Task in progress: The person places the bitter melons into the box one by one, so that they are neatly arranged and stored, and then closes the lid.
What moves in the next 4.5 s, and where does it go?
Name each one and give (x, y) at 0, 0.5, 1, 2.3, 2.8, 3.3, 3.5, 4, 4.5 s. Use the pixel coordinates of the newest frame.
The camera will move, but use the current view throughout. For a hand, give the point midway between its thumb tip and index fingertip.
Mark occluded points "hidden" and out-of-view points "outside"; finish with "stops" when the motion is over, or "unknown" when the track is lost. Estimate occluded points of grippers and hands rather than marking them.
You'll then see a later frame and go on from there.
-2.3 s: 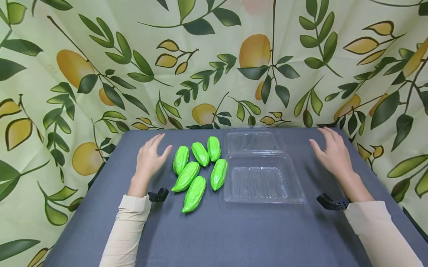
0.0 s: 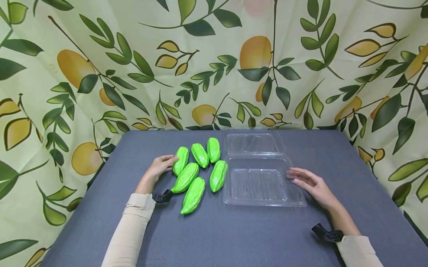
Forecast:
green bitter melon: (181, 160) (181, 160) (179, 159) (180, 154) (185, 156) (190, 158) (191, 159) (197, 160) (203, 162)
left hand: (176, 157) (177, 158) (176, 158) (174, 153) (179, 155) (185, 158) (186, 158) (192, 160) (197, 162)

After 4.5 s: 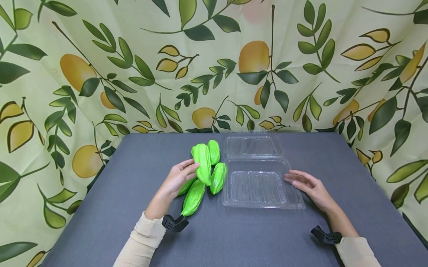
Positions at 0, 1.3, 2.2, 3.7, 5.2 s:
green bitter melon: (203, 164) (219, 169) (237, 176) (258, 178) (276, 182)
left hand: (197, 163) (214, 168) (232, 173) (255, 175) (276, 180)

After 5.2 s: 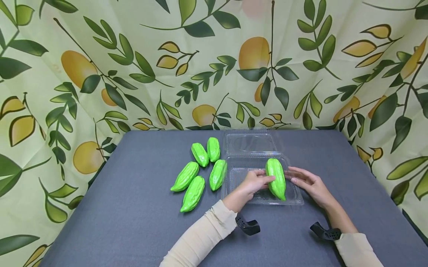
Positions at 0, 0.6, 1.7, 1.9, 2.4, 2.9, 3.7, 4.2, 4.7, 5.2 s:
left hand: (276, 177) (278, 180) (272, 179) (272, 178) (267, 174) (255, 173) (237, 171) (222, 169) (207, 163) (196, 163)

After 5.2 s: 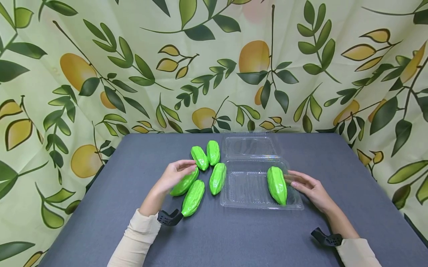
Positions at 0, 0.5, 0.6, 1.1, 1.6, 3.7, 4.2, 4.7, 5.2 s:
green bitter melon: (185, 182) (185, 182) (185, 182) (185, 182) (185, 180) (185, 175) (188, 175) (191, 175) (194, 177)
left hand: (196, 166) (186, 165) (184, 166) (183, 172) (185, 176) (185, 172) (187, 171) (190, 171) (194, 172)

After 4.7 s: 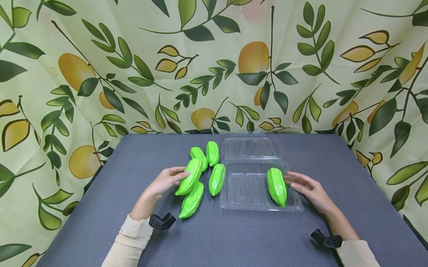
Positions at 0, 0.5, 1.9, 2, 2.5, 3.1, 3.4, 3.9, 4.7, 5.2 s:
green bitter melon: (190, 177) (194, 178) (206, 177) (207, 177) (214, 179) (221, 180) (224, 180) (229, 180) (235, 176) (240, 175)
left hand: (189, 172) (193, 173) (202, 172) (203, 173) (209, 174) (217, 175) (220, 175) (224, 176) (231, 172) (238, 172)

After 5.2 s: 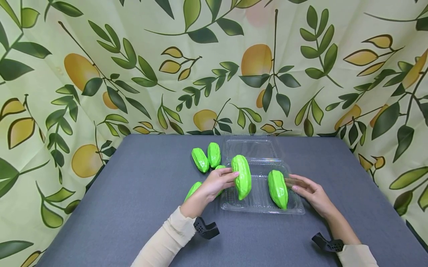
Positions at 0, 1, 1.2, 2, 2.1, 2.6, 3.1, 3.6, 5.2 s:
green bitter melon: (241, 177) (251, 178) (254, 178) (261, 183) (261, 184) (262, 187) stops
left hand: (240, 173) (252, 174) (254, 175) (261, 180) (261, 181) (263, 185) (263, 187) (262, 188) (254, 182)

